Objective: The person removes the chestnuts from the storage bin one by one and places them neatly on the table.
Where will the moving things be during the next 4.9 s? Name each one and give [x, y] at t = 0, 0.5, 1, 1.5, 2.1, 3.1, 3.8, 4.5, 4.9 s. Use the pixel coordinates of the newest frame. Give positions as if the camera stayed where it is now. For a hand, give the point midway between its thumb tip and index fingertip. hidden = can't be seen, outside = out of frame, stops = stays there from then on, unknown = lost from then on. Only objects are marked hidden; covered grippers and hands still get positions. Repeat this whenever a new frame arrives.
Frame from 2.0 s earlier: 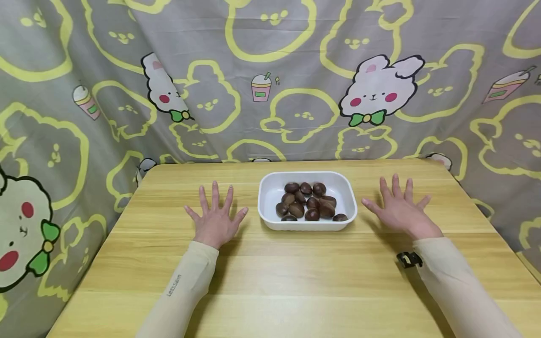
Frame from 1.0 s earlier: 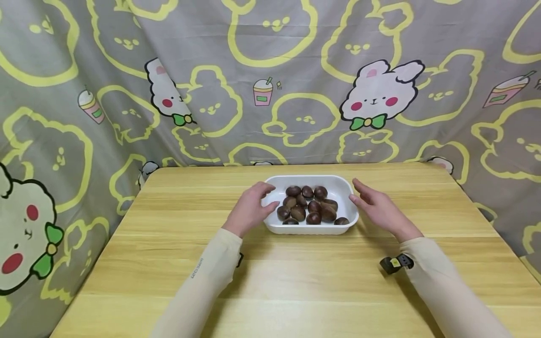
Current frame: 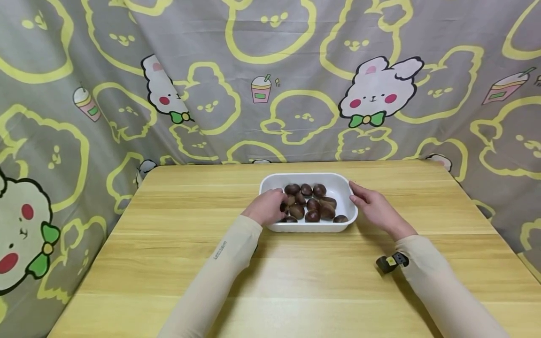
brown chestnut: [283, 208] [284, 208] [283, 206] [265, 186] [241, 196] [244, 201] stops
left hand: [286, 212] [286, 212] [288, 210] [268, 187] [243, 198] [243, 202] [256, 186] [293, 206] [297, 207]

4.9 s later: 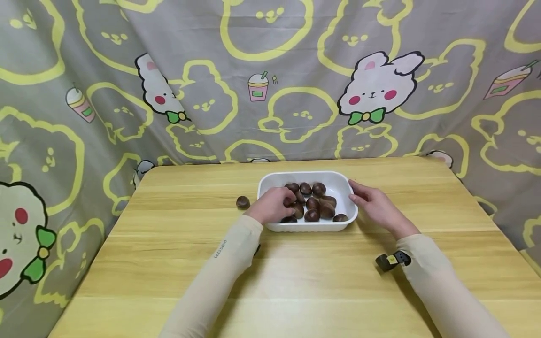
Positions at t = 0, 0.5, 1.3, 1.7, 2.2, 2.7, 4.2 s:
brown chestnut: [298, 210] [298, 210] [300, 211] [300, 211] [297, 205] [273, 195] [222, 204]
left hand: [296, 207] [299, 211] [300, 215] [304, 212] [303, 208] [277, 198] [221, 203]

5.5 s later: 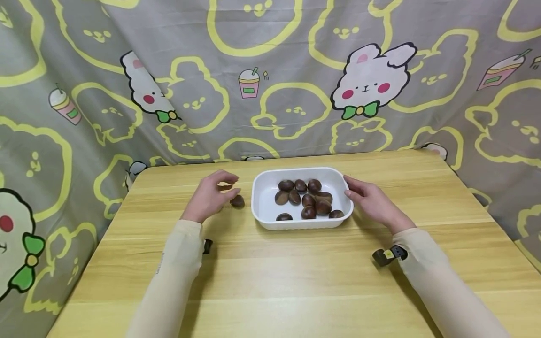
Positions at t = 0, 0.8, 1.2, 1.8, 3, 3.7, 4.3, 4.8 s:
brown chestnut: [284, 218] [284, 218] [286, 217] [286, 217] [288, 213] [250, 189] [195, 190] [186, 204]
left hand: [239, 186] [291, 212] [289, 217] [289, 219] [291, 215] [252, 189] [195, 189] [186, 203]

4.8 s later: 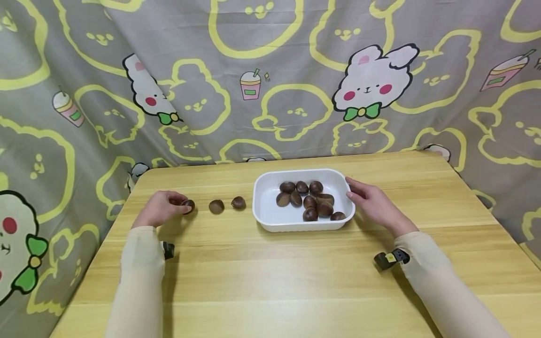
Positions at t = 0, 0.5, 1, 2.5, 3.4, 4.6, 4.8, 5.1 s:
brown chestnut: [310, 215] [310, 215] [310, 215] [310, 215] [310, 214] [284, 194] [268, 187] [245, 187]
left hand: [188, 204] [192, 210] [193, 210] [285, 191] [313, 216] [287, 196] [270, 189] [247, 189]

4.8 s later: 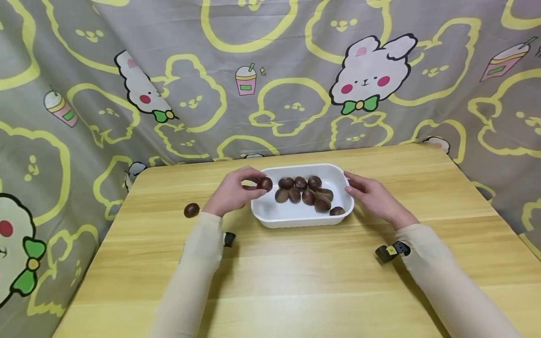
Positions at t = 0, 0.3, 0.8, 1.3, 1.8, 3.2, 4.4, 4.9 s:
brown chestnut: [265, 184] [242, 185] [235, 205] [235, 218] stops
left hand: [267, 186] [245, 187] [236, 206] [237, 220] [239, 222] [272, 192] [325, 204] [325, 206]

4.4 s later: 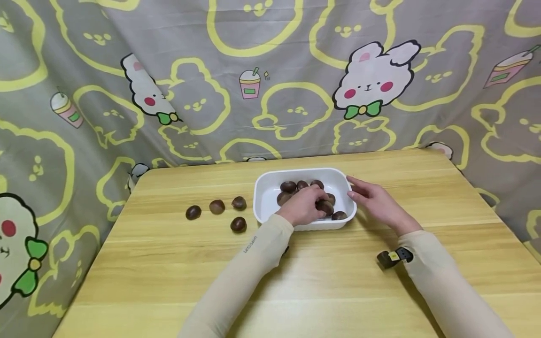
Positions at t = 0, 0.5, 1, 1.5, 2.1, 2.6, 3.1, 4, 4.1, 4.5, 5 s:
brown chestnut: [325, 207] [325, 208] [325, 209] [321, 203] [295, 196] [262, 191] [228, 202] [215, 225] stops
left hand: [328, 207] [328, 210] [328, 211] [325, 205] [298, 197] [265, 193] [229, 205] [215, 225] [214, 226] [213, 226] [216, 218]

